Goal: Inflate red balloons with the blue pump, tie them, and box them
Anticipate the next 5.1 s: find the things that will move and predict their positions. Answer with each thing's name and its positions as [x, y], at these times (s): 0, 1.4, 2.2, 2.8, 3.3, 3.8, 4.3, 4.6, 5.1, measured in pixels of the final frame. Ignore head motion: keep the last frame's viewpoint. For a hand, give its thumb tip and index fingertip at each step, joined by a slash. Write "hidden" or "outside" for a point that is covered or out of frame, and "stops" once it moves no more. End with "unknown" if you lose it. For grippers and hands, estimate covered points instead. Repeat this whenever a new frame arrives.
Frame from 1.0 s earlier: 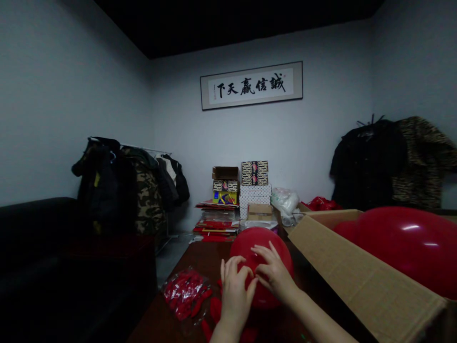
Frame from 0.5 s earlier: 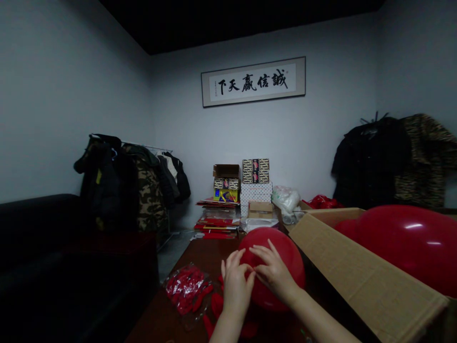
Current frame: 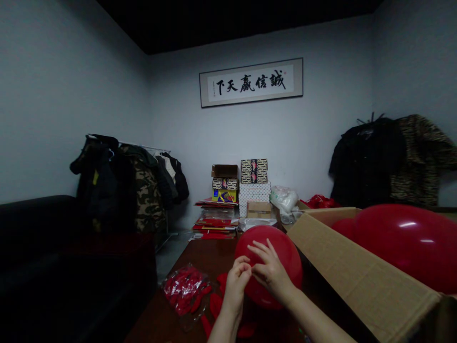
inflated red balloon: [268, 267] [255, 285] [253, 291] [262, 290] [263, 289] [262, 288] [261, 288] [262, 287] [264, 292]
left hand: [249, 268]/[251, 273] [252, 272]/[250, 258] [243, 265]/[247, 267] [247, 266]/[253, 267] [250, 266]/[255, 266] [248, 269]/[254, 271] stops
right hand: [254, 272]/[254, 274] [253, 271]/[251, 270] [255, 266]/[249, 260] [250, 268]/[251, 266] [256, 265]/[255, 265] [262, 266]/[259, 265] [260, 256]/[260, 261] [266, 264]/[264, 263] [260, 248]/[260, 254]

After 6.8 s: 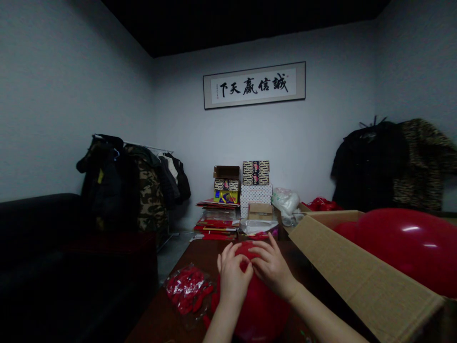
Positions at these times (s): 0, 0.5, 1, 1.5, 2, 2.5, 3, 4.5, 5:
inflated red balloon: [257, 290] [256, 280] [261, 289] [259, 288] [260, 290] [261, 293] [264, 291] [266, 288] [262, 285]
right hand: [253, 263]/[251, 263] [253, 261]/[252, 262] [251, 262]/[250, 263] [256, 262]/[253, 260] [256, 266]/[252, 265] [255, 269]/[248, 255] [258, 268]/[255, 265] [258, 267]/[255, 266] [263, 272]/[259, 259]

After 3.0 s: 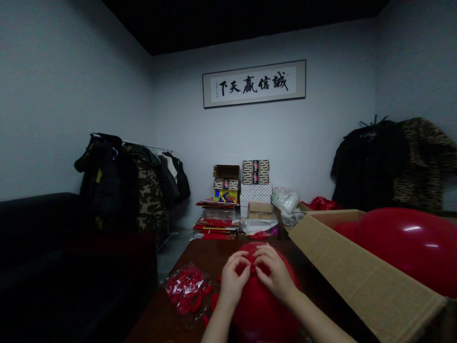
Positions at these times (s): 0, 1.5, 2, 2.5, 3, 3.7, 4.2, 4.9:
inflated red balloon: [264, 292] [266, 289] [262, 286] [256, 248] [276, 230] [332, 198] [363, 207] [370, 209]
left hand: [248, 267]/[251, 268] [249, 265]/[252, 266] [252, 265]/[255, 264] [253, 272]/[262, 265] [269, 268]/[270, 262] [318, 238]/[321, 238] [356, 242]/[361, 243] [361, 244]/[364, 244]
right hand: [258, 268]/[255, 266] [257, 267]/[255, 266] [263, 272]/[259, 260] [264, 268]/[257, 262] [274, 262]/[266, 259] [328, 233]/[317, 232] [362, 239]/[356, 235] [379, 242]/[364, 227]

